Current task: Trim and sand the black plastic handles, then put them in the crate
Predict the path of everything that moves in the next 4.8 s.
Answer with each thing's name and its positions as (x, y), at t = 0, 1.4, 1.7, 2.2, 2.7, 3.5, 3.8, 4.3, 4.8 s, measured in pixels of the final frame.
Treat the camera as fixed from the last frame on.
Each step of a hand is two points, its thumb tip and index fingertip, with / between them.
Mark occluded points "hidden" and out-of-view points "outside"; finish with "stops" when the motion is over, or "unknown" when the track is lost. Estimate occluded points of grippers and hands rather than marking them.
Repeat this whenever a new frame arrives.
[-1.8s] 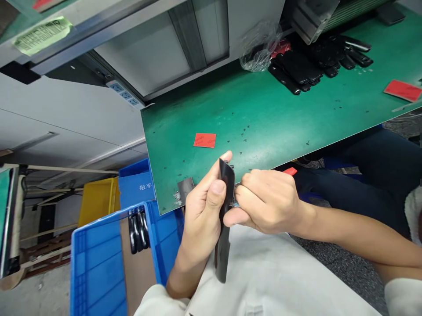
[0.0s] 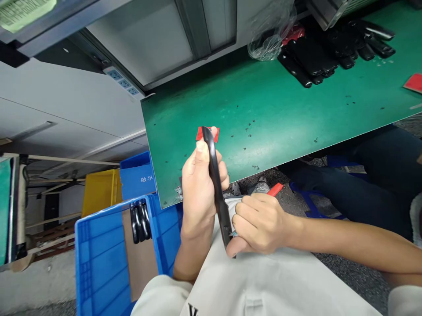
black plastic handle: (218, 190) (202, 186) (201, 187) (192, 186) (211, 176) (224, 189) (216, 176) (222, 179) (228, 185)
red-handled trimming knife: (273, 191) (268, 190) (255, 203) (266, 185) (260, 214) (296, 200) (307, 187) (323, 198) (325, 194)
left hand: (200, 136)/(220, 132) (178, 134)/(191, 133) (178, 137)/(191, 133) (155, 144)/(171, 139) (215, 188)/(205, 167) (238, 196)/(252, 186) (233, 192)/(248, 188) (245, 208)/(242, 221) (247, 216)/(246, 218)
right hand: (226, 254)/(246, 230) (248, 224)/(264, 232) (228, 213)/(229, 201) (244, 181)/(246, 156) (237, 216)/(233, 208) (255, 227)/(257, 227) (291, 189)/(295, 174) (275, 279)/(276, 231) (253, 280)/(282, 241)

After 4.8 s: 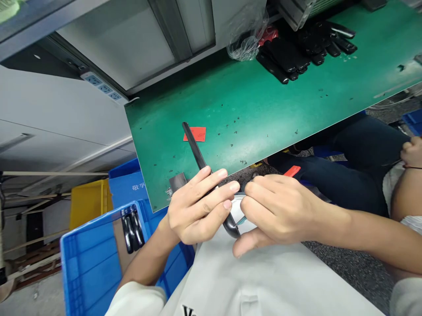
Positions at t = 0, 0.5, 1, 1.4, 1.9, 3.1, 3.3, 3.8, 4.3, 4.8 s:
black plastic handle: (207, 176) (214, 179) (224, 199) (228, 201) (229, 198) (228, 213) stops
red-handled trimming knife: (290, 173) (299, 171) (302, 163) (306, 152) (309, 151) (246, 177) (247, 175) (315, 144) (312, 146) (306, 151)
left hand: (227, 203)/(224, 204) (224, 201)/(230, 198) (234, 210)/(237, 192) (243, 216)/(242, 185) (241, 214)/(240, 183) unknown
right hand: (230, 256)/(257, 220) (226, 247)/(261, 213) (226, 243)/(266, 216) (239, 239)/(267, 200) (239, 228)/(266, 199) (228, 212)/(251, 175) (229, 209)/(254, 175) (232, 207)/(264, 182) (234, 206)/(263, 187) (227, 210)/(260, 191)

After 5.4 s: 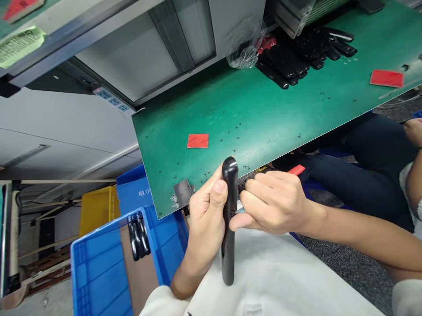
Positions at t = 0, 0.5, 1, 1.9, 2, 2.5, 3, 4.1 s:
black plastic handle: (229, 222) (227, 220) (225, 216) (211, 201) (207, 199) (197, 191) (180, 189) (186, 187)
red-handled trimming knife: (295, 171) (286, 183) (280, 191) (268, 198) (267, 198) (267, 197) (251, 185) (241, 216)
left hand: (220, 177)/(229, 159) (216, 176)/(224, 160) (210, 174)/(221, 159) (193, 156)/(207, 149) (189, 154)/(202, 149) (169, 152)/(186, 146) (146, 166)/(156, 167) (159, 185)/(135, 184)
right hand: (228, 231)/(254, 210) (228, 241)/(251, 219) (223, 249)/(249, 226) (222, 270)/(245, 237) (222, 274)/(245, 237) (216, 250)/(243, 231) (233, 198)/(231, 198) (254, 200)/(239, 175)

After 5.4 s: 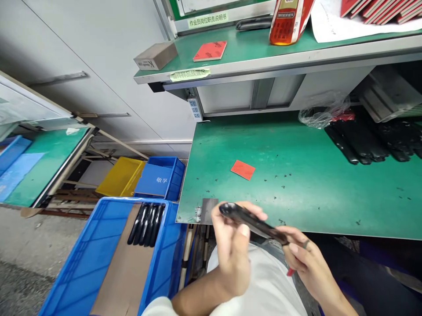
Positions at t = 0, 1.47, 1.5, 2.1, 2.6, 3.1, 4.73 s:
black plastic handle: (256, 224) (296, 282) (296, 283) (293, 277) (241, 224) (225, 226) hidden
red-handled trimming knife: (291, 270) (381, 259) (381, 259) (370, 257) (306, 167) (305, 190) (305, 190)
red sanding pad: (243, 169) (243, 169) (243, 169) (243, 169) (243, 169) (242, 170) (322, 217)
left hand: (246, 227)/(239, 209) outside/(313, 269) outside/(312, 268) (297, 309)/(303, 256) (246, 232)/(241, 204) (234, 235)/(225, 208) unknown
right hand: (290, 239)/(281, 227) (294, 311)/(334, 302) (294, 312)/(334, 303) (293, 291)/(326, 303) (294, 173)/(297, 166) (242, 172)/(242, 166) (363, 222)/(328, 180)

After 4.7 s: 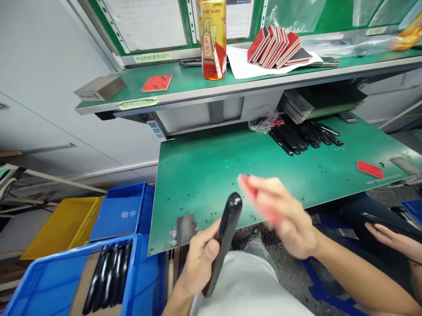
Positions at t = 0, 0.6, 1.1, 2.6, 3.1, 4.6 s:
black plastic handle: hidden (231, 254) (205, 234) hidden (210, 262) (230, 246)
red sanding pad: (258, 198) (258, 174) (283, 206) outside (253, 202) (279, 187)
right hand: (270, 193)/(252, 170) (288, 195)/(264, 178) (289, 202)/(265, 186) (222, 289)/(209, 285) (262, 219)/(252, 196) (255, 196)/(249, 180)

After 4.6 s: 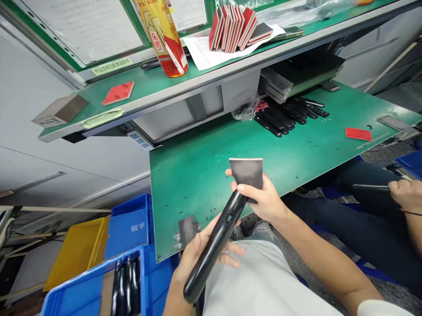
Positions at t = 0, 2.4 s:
black plastic handle: (218, 241) (208, 293)
red sanding pad: (247, 176) (239, 257)
left hand: (201, 237)/(227, 220) (209, 254)/(233, 240)
right hand: (235, 188)/(229, 173) (240, 236)/(212, 237)

